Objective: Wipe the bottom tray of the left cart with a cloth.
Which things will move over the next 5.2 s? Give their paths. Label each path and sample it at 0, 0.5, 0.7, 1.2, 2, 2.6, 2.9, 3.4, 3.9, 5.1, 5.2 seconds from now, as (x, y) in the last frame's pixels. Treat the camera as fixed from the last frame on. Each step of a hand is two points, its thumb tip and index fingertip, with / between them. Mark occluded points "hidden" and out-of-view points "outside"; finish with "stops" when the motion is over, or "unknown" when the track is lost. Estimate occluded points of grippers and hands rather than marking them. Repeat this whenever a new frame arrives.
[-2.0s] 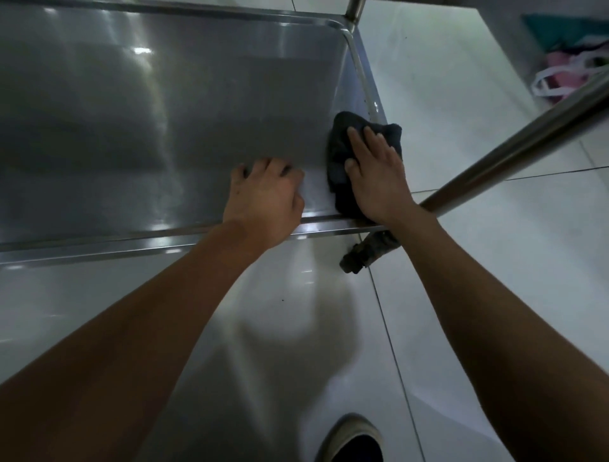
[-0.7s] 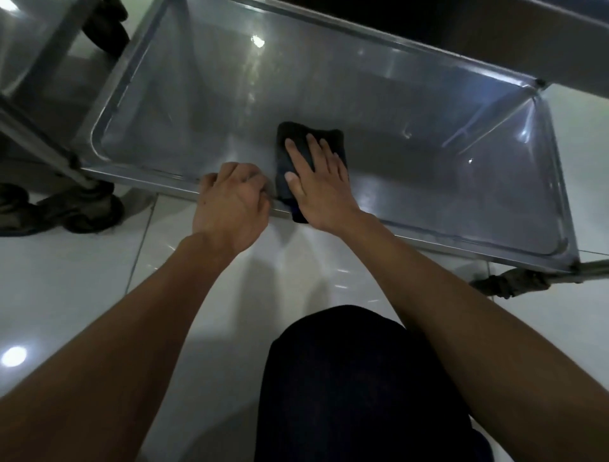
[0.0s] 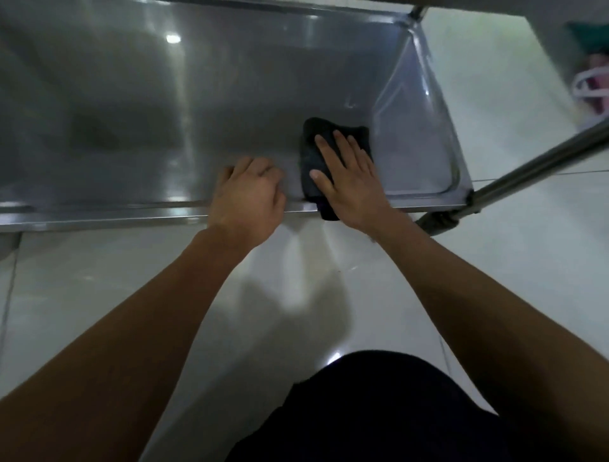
dark gray cloth: (333, 164) (411, 180) (406, 190) (425, 236) hidden hidden hidden hidden hidden hidden hidden
left hand: (274, 187)/(276, 178) (339, 192)/(343, 180) (338, 191)/(343, 179) (386, 216)/(392, 205) unknown
right hand: (318, 171)/(324, 137) (390, 193)/(405, 161) (390, 208)/(401, 180) (419, 259)/(426, 222) unknown

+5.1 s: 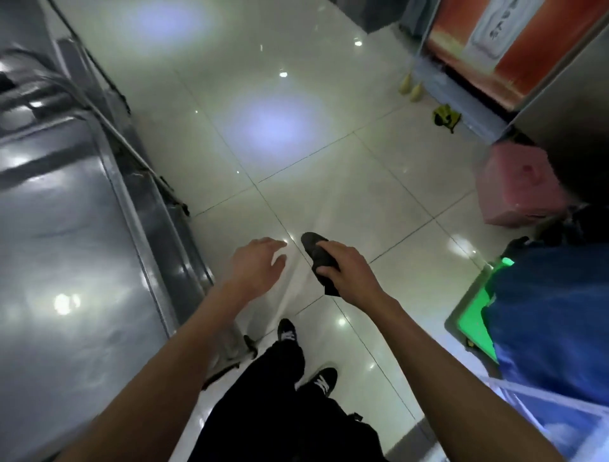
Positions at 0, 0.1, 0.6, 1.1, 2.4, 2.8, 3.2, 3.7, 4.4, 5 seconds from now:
dark gray cloth: (323, 262) (306, 241) (253, 171) (238, 160) (235, 307) (224, 331) (224, 333) (223, 353) (197, 289) (191, 284)
left hand: (284, 254)/(285, 241) (270, 239)/(271, 229) (221, 185)/(218, 180) (223, 186)/(216, 190) (250, 320)/(242, 323) (245, 333)/(243, 337) (246, 335)/(245, 339) (249, 337)/(244, 341) (221, 297)/(215, 300) (221, 305)/(216, 308)
right hand: (319, 270)/(316, 246) (305, 249)/(301, 228) (258, 182)/(247, 168) (244, 171)/(227, 167) (238, 308)/(227, 315) (226, 333)/(214, 339) (226, 337)/(216, 345) (228, 355)/(219, 367) (199, 291)/(188, 297) (192, 288)/(180, 292)

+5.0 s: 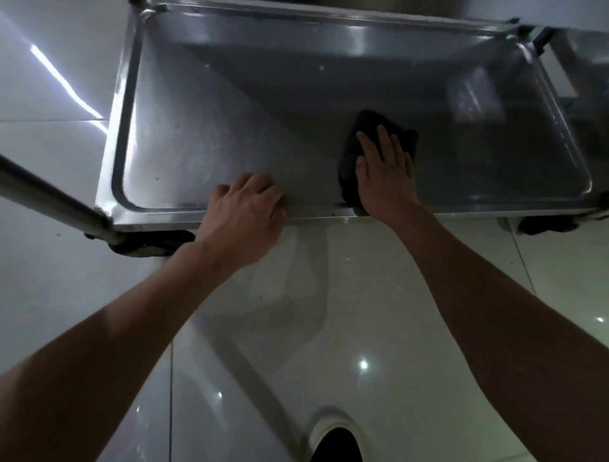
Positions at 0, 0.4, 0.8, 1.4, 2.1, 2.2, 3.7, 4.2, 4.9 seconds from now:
dark gray cloth: (374, 158) (269, 139) (154, 128) (341, 140) (381, 187) (385, 190) (450, 165) (569, 166) (449, 131)
left hand: (282, 206)/(282, 193) (184, 204)/(179, 188) (167, 210)/(168, 204) (300, 217)/(300, 199) (345, 258)/(346, 229) (352, 267)/(352, 239) (424, 213)/(420, 196) (517, 206)/(510, 194) (400, 176)/(387, 175)
right hand: (362, 158)/(363, 132) (252, 139)/(248, 114) (134, 132)/(123, 106) (329, 136)/(325, 114) (383, 226)/(381, 199) (397, 251)/(396, 221) (445, 176)/(434, 152) (565, 174)/(560, 149) (438, 134)/(430, 111)

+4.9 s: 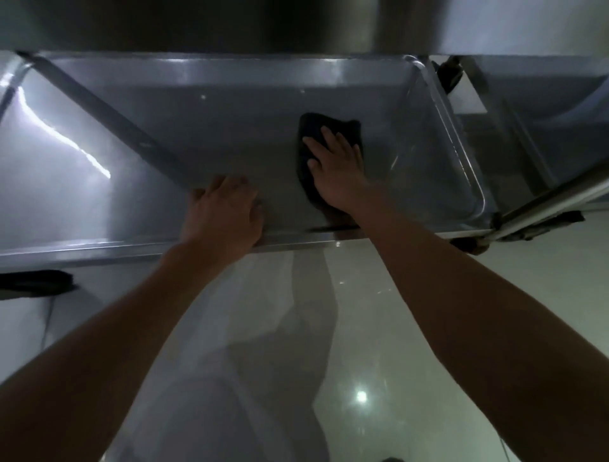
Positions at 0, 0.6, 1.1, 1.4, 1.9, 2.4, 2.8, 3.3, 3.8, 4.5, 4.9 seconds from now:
dark gray cloth: (328, 155) (219, 161) (385, 138) (435, 151) (441, 193) (311, 206) (199, 210) (76, 220) (31, 275) hidden hidden
left hand: (255, 205)/(247, 204) (209, 221)/(209, 216) (341, 191)/(341, 181) (390, 202)/(386, 196) (350, 220)/(346, 213) (224, 233)/(229, 216) (113, 259)/(127, 239) outside outside unknown
right hand: (312, 159)/(307, 136) (209, 169)/(196, 152) (376, 137)/(371, 120) (425, 149)/(422, 130) (434, 202)/(430, 178) (296, 217)/(296, 192) (174, 225)/(179, 199) (35, 245)/(48, 207) (28, 302)/(15, 259) unknown

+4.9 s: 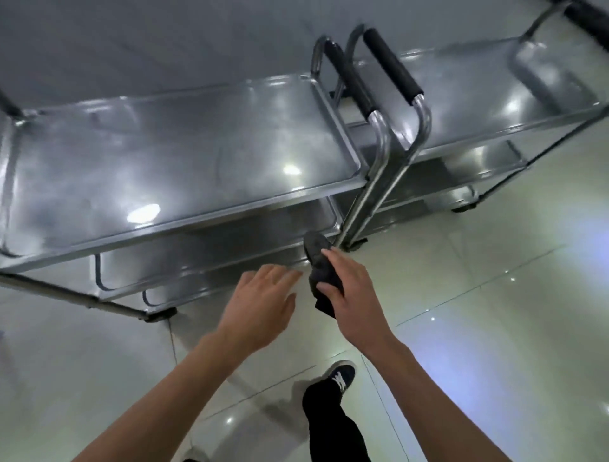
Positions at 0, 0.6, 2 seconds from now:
dark gray cloth: (324, 271) (419, 149) (356, 81)
left hand: (296, 292)/(300, 266) (402, 169)/(399, 155) (332, 64)/(335, 60)
right hand: (322, 281)/(323, 249) (417, 158)/(421, 128) (367, 89)/(363, 70)

